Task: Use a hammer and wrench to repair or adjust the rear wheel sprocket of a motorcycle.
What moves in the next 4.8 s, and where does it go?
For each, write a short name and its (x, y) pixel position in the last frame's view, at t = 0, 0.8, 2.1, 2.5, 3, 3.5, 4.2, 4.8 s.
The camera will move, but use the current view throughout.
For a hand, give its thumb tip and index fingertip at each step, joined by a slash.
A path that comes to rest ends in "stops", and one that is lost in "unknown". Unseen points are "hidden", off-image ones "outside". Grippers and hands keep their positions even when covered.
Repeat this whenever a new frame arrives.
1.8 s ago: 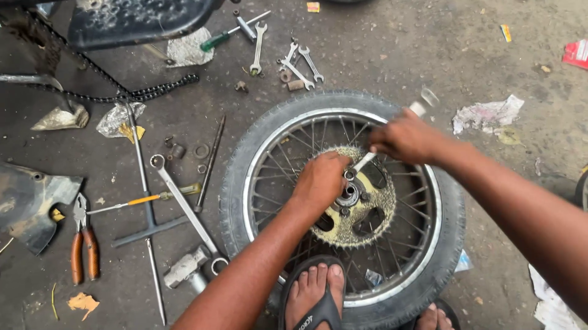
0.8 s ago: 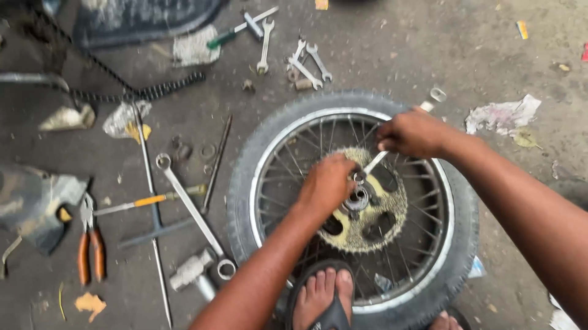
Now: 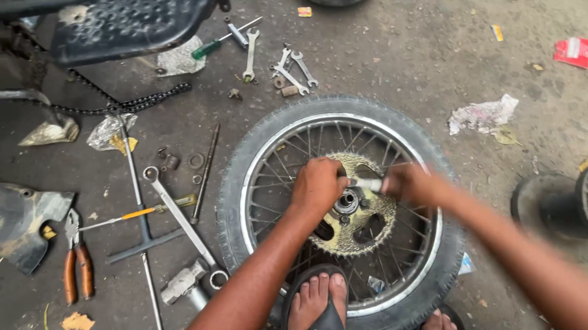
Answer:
long silver ring wrench: (386, 186) (390, 199) (380, 155) (374, 154) (310, 140) (356, 235) (369, 232) (370, 158)
left hand: (347, 178)/(342, 173) (350, 177)/(342, 171) (335, 176)/(331, 167) (329, 186)/(324, 180) (287, 177)/(277, 178) (299, 197)/(303, 181) (323, 191)/(322, 184) (328, 191)/(317, 187)
right hand: (377, 185)/(381, 185) (386, 193)/(383, 186) (367, 152)/(368, 143) (372, 158)/(377, 144) (287, 133)/(287, 121) (374, 305)/(363, 301) (398, 260)/(385, 248) (400, 130)/(400, 132)

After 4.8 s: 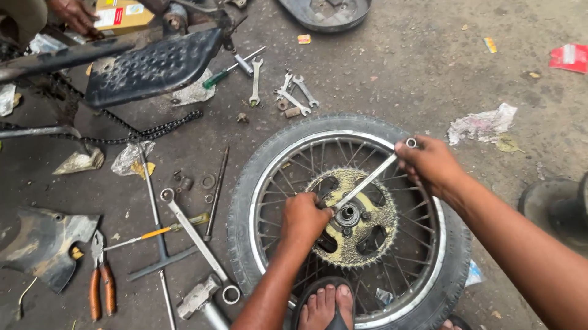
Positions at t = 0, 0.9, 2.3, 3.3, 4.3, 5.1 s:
long silver ring wrench: (370, 178) (372, 253) hidden (468, 289) stops
left hand: (331, 211)/(321, 207) (309, 209)/(311, 194) (333, 211)/(325, 202) (336, 213)/(329, 201) (329, 215)/(331, 203) (334, 218)/(332, 200)
right hand: (398, 150)/(398, 152) (404, 322)/(393, 308) (382, 231)/(387, 219) (368, 219)/(363, 208) (368, 220)/(365, 208) (369, 219)/(366, 212)

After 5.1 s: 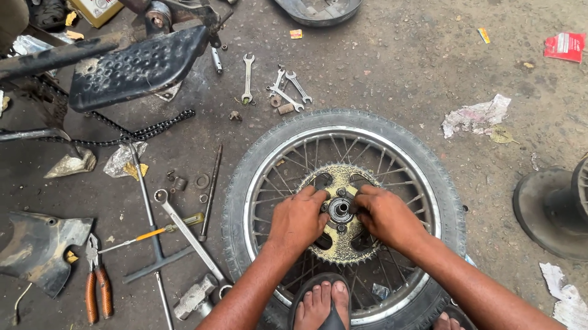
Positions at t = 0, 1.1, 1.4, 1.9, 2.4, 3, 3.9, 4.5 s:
left hand: (326, 217)/(323, 199) (330, 216)/(316, 209) (317, 216)/(320, 205) (322, 222)/(323, 215) (322, 223)/(324, 218) (321, 227)/(323, 222) (321, 236)/(324, 233) (324, 239)/(328, 236)
right hand: (361, 217)/(358, 210) (374, 201)/(372, 185) (347, 231)/(354, 227) (344, 232)/(350, 223) (343, 233)/(348, 225) (341, 234)/(345, 221) (339, 229)/(339, 218) (337, 227)/(349, 224)

